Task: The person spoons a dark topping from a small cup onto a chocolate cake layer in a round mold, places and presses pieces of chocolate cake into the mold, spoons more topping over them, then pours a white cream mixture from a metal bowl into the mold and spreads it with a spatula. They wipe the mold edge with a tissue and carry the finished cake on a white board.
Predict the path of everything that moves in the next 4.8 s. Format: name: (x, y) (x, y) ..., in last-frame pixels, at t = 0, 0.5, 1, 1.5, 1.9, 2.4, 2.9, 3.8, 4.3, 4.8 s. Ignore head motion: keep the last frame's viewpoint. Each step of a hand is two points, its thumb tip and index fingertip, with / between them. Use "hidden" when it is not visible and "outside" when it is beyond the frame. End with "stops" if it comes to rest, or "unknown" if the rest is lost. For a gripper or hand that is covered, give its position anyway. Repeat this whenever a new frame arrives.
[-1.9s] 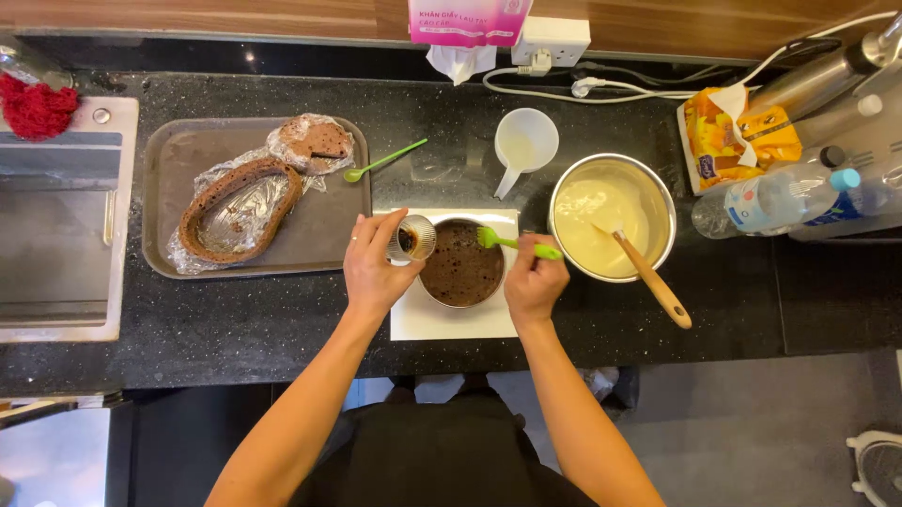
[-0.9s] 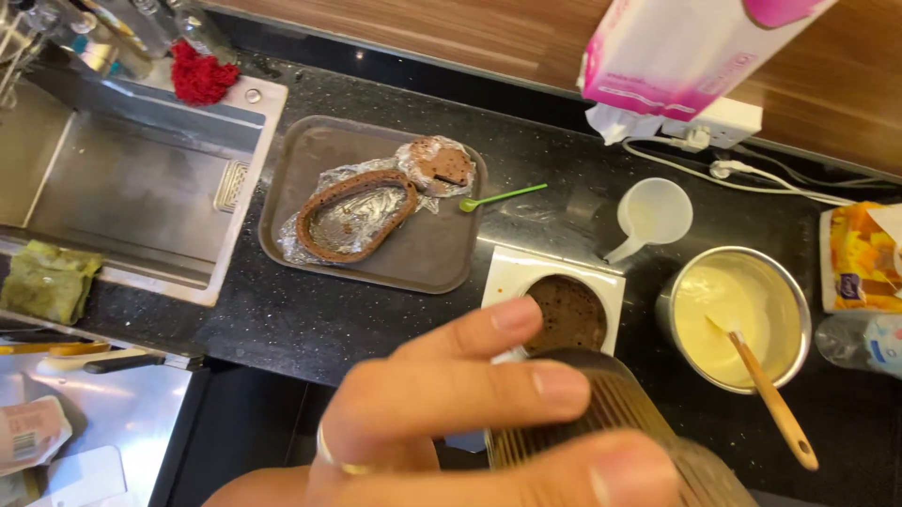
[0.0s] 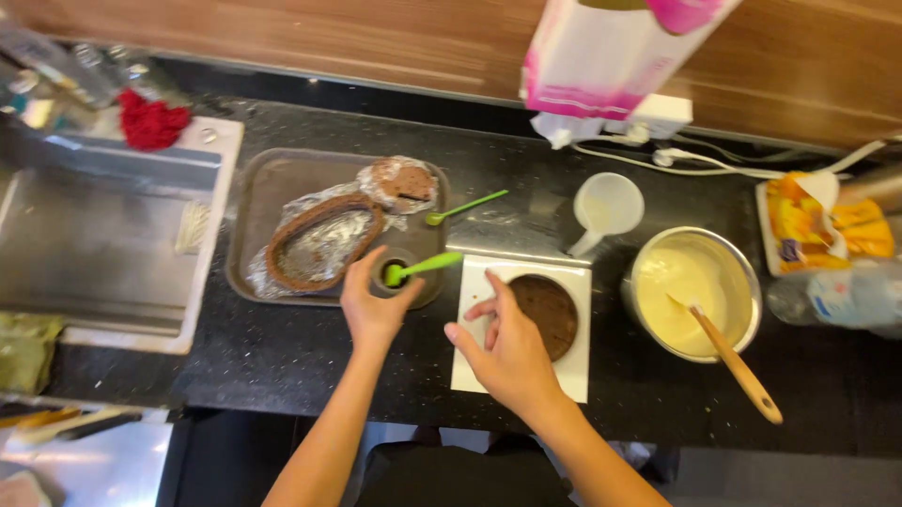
green silicone brush: (423, 266) (409, 250) stops
metal bowl of cream: (693, 293) (693, 293) (701, 294) (698, 287) (659, 309) (576, 302) (520, 297) (553, 304) (573, 305) (573, 288)
wooden-handled spatula: (729, 356) (729, 356) (721, 339) (763, 318) (721, 245) (589, 370) (582, 340) (605, 305) (585, 312) (654, 299)
left hand: (421, 286)/(386, 251) (430, 272)/(372, 257) (651, 302)/(627, 293) (664, 261)/(650, 283) (613, 265)/(607, 297) (493, 298)/(500, 334) (429, 301)/(445, 335) (476, 289)/(478, 323) (519, 277)/(503, 308) (505, 265)/(498, 301)
right hand: (454, 335)/(490, 279) (607, 402)/(605, 386) (774, 371)/(809, 386) (868, 362)/(870, 357) (846, 281)/(825, 270) (650, 401)/(668, 417) (666, 404)/(666, 429) (711, 359)/(698, 363) (675, 340)/(671, 341) (731, 342)/(740, 342)

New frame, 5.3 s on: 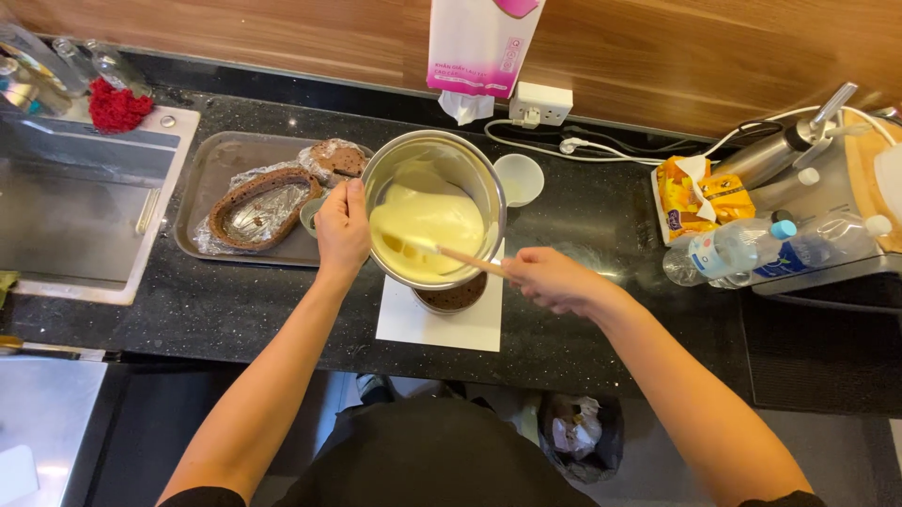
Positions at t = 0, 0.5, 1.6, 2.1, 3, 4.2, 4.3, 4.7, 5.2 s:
metal bowl of cream: (434, 210) (427, 218) (431, 214) (433, 219) (445, 224) (438, 217) (439, 216) (435, 207) (413, 199)
wooden-handled spatula: (472, 262) (478, 201) (476, 232) (498, 197) (516, 254) (507, 262) (505, 265) (502, 282) (506, 298)
left hand: (355, 179)/(360, 214) (356, 187)/(358, 221) (353, 183)/(359, 220) (368, 185)/(365, 220) (404, 193)/(390, 216) (395, 190)/(381, 214) (394, 189)/(381, 213) (383, 179)/(376, 208) (342, 177)/(349, 204)
right hand: (502, 261)/(520, 279) (541, 210)/(543, 215) (508, 250)/(526, 256) (542, 217)/(551, 218) (549, 282)/(567, 285) (542, 287)/(559, 289) (541, 294)/(559, 295) (544, 306)/(562, 307) (545, 314)/(566, 322)

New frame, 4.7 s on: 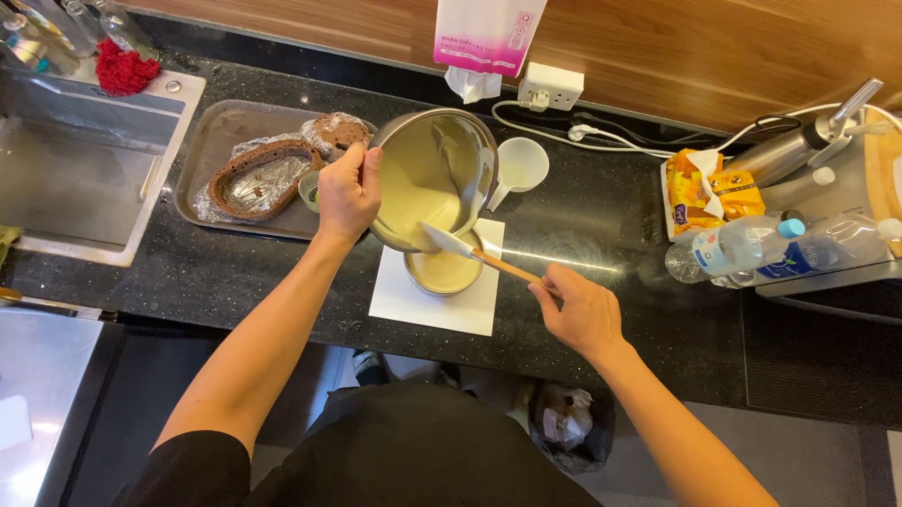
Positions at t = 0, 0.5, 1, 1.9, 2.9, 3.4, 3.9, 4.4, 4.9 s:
metal bowl of cream: (430, 180) (409, 172) (395, 187) (363, 165) (330, 173) (327, 171) (406, 181) (563, 267) (581, 281)
wooden-handled spatula: (496, 263) (498, 279) (508, 248) (500, 268) (488, 259) (498, 255) (513, 240) (584, 306) (570, 311)
left hand: (378, 147)/(370, 178) (338, 145)/(344, 173) (334, 137)/(337, 165) (287, 177)/(308, 198) (228, 183)/(264, 210) (227, 182)/(263, 211) (324, 183)/(343, 209) (509, 237)/(510, 259) (525, 269)/(532, 275)
right hand: (536, 289)/(554, 292) (537, 297)/(557, 307) (551, 264)/(566, 271) (537, 287)/(556, 289) (516, 279)/(533, 282) (530, 281)/(546, 290) (560, 275)/(572, 277) (624, 323)/(626, 318) (585, 323)/(589, 319)

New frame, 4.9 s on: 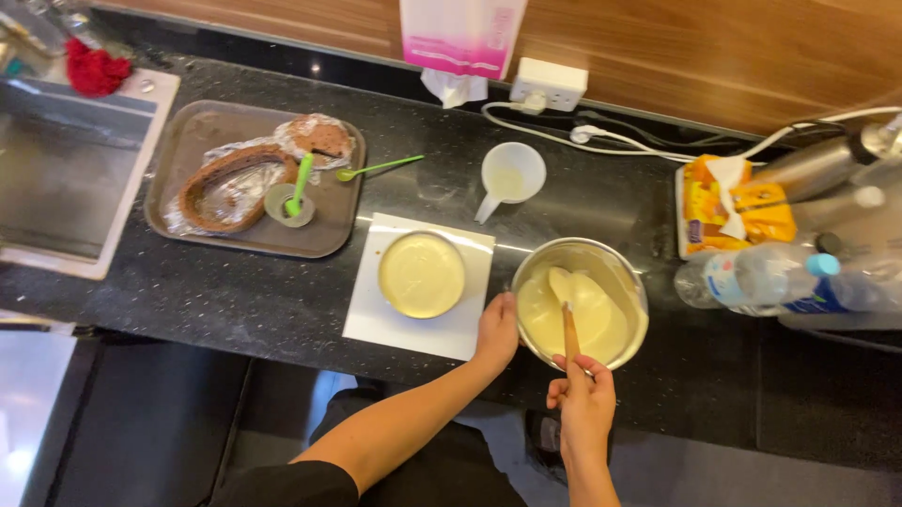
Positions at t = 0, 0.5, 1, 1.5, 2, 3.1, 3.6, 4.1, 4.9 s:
wooden-handled spatula: (569, 331) (558, 339) stops
half-round chocolate cake slice: (318, 137) (318, 137) (318, 137) (310, 133) (299, 130) (280, 121) (304, 122) (308, 127) (402, 215)
crumpled plastic wrap: (296, 142) (296, 142) (296, 142) (309, 124) (299, 146) (278, 119) (276, 116) (281, 124) (296, 134)
left hand: (509, 300)/(520, 304) (270, 233)/(274, 233) (254, 155)/(255, 138) (280, 125)/(274, 124) (272, 107)/(271, 110) (258, 87)/(261, 94) (250, 100)/(257, 95) (277, 129)/(269, 125) (332, 239)/(332, 207)
right hand: (572, 367)/(578, 360) (521, 367)/(556, 364) (327, 178)/(331, 169) (329, 142)/(343, 136) (316, 130)/(326, 130) (278, 136)/(282, 112) (301, 126)/(313, 113) (305, 133)/(317, 119) (400, 218)/(425, 200)

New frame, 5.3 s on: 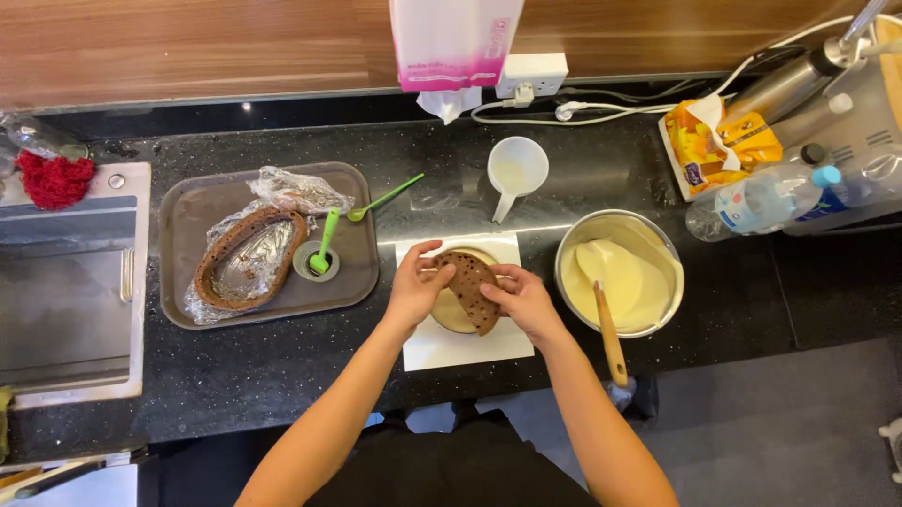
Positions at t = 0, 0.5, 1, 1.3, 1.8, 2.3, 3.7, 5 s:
left hand: (453, 269)/(439, 244) (464, 281)/(452, 252) (452, 289)/(449, 258) (451, 291)/(447, 264) (461, 296)/(456, 281) (462, 305)/(458, 281) (481, 289)/(491, 276) (475, 292)/(477, 280)
right hand: (477, 289)/(487, 270) (486, 292)/(498, 267) (495, 295)/(494, 265) (495, 297)/(487, 265) (515, 298)/(503, 281) (503, 324)/(490, 299) (509, 325)/(499, 290) (506, 328)/(499, 294)

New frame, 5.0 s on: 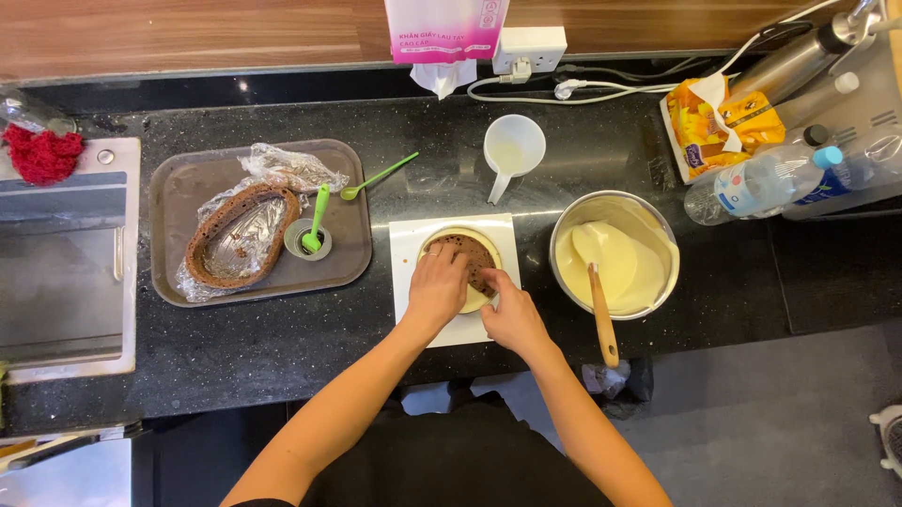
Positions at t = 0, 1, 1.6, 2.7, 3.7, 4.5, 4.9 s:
half-round chocolate cake slice: (472, 259) (474, 259) (463, 260) (451, 256) stops
crumpled plastic wrap: (293, 168) (293, 168) (293, 168) (293, 168) (271, 172) stops
small chocolate cake piece: hidden hidden hidden hidden (224, 154) (421, 298) (440, 279)
left hand: (463, 272)/(465, 261) (467, 272)/(460, 263) (450, 270)/(446, 254) (252, 225)/(245, 222) (237, 154)/(228, 150) (423, 301)/(415, 290) (351, 292)/(351, 289)
right hand: (493, 308)/(487, 275) (490, 312)/(488, 276) (475, 304)/(478, 265) (341, 294)/(327, 279) (374, 266)/(362, 254) (418, 312)/(424, 289) (433, 287)/(441, 271)

